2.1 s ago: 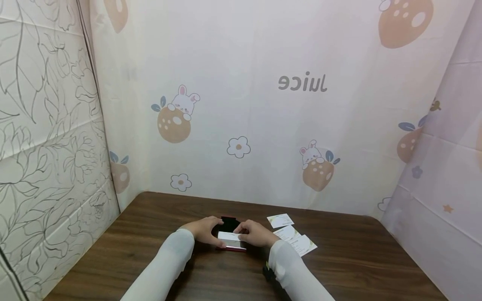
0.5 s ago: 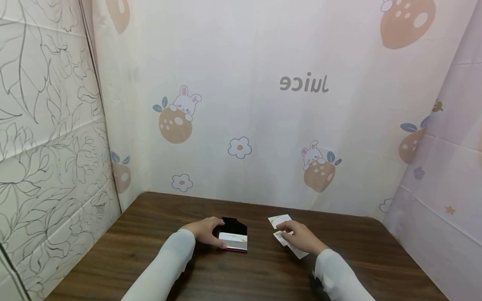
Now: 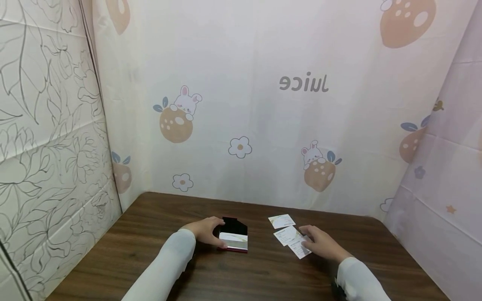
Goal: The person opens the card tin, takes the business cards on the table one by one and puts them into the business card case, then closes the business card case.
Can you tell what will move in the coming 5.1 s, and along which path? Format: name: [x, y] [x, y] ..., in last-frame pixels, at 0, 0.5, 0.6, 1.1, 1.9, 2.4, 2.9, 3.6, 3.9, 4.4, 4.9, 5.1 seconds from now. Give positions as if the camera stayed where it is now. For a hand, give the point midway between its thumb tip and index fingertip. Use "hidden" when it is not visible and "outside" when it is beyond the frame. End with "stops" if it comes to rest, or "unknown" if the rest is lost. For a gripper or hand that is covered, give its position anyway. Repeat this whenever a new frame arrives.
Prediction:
white business card: [300, 247] [304, 251] [305, 253] [307, 253] [309, 252] [309, 252] [310, 249] [307, 247] [302, 242] [283, 232] [253, 223] [244, 223]
right hand: [308, 239] [313, 246] [315, 248] [321, 253] [323, 252] [321, 254] [319, 247] [318, 242] [313, 237] [296, 227] [264, 218] [255, 219]

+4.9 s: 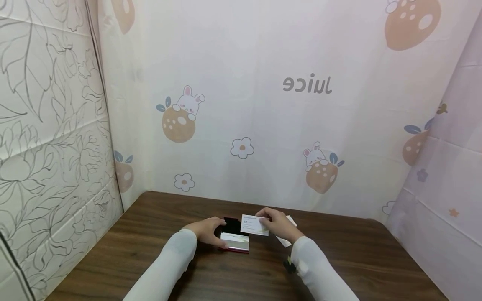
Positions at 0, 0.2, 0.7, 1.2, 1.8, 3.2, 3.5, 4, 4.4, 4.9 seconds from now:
white business card: [255, 225] [246, 225] [233, 229] [234, 232] [232, 237] stops
right hand: [266, 220] [257, 220] [245, 223] [244, 229] [244, 238] [266, 230] [286, 231] [300, 238] [301, 241] [302, 241]

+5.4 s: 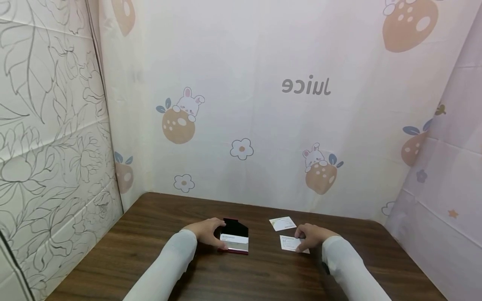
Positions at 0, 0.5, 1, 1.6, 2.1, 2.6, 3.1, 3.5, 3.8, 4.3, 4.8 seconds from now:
white business card: [292, 243] [291, 242] [292, 240] [290, 239] [271, 231] [244, 230] [233, 233] [233, 237] stops
right hand: [306, 246] [304, 244] [303, 238] [302, 236] [284, 227] [255, 225] [245, 228] [245, 237] [245, 240] [254, 234] [283, 219]

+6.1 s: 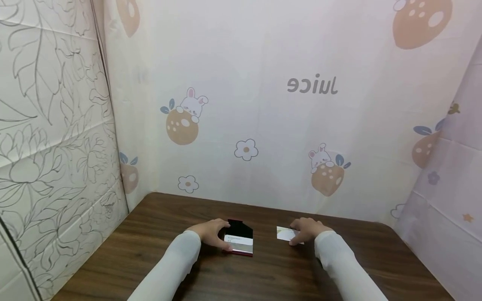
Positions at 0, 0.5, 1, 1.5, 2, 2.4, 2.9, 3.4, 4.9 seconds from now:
white business card: [288, 234] [289, 235] [290, 236] [292, 234] [294, 237] [280, 234] [256, 230] [241, 231] [238, 241]
right hand: [299, 237] [303, 238] [303, 238] [306, 234] [307, 233] [293, 231] [269, 227] [253, 227] [254, 242]

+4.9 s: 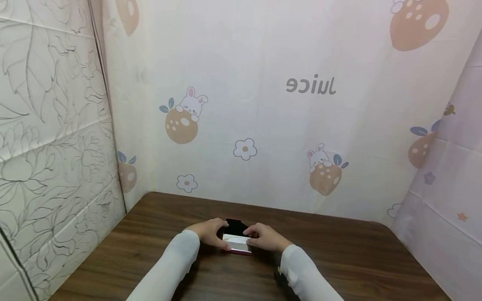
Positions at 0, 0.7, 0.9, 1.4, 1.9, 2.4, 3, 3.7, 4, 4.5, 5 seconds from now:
left hand: [236, 239] [236, 239] [236, 238] [237, 225] [236, 224] [239, 217] [238, 223] [238, 238] [236, 245] stops

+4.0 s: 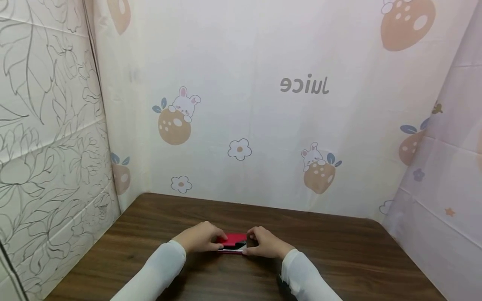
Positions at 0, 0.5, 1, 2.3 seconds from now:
red business card case: [233, 243] [232, 244] [232, 246] [251, 247]
left hand: [232, 246] [230, 249] [230, 248] [249, 250]
right hand: [252, 245] [252, 245] [252, 246] [269, 250]

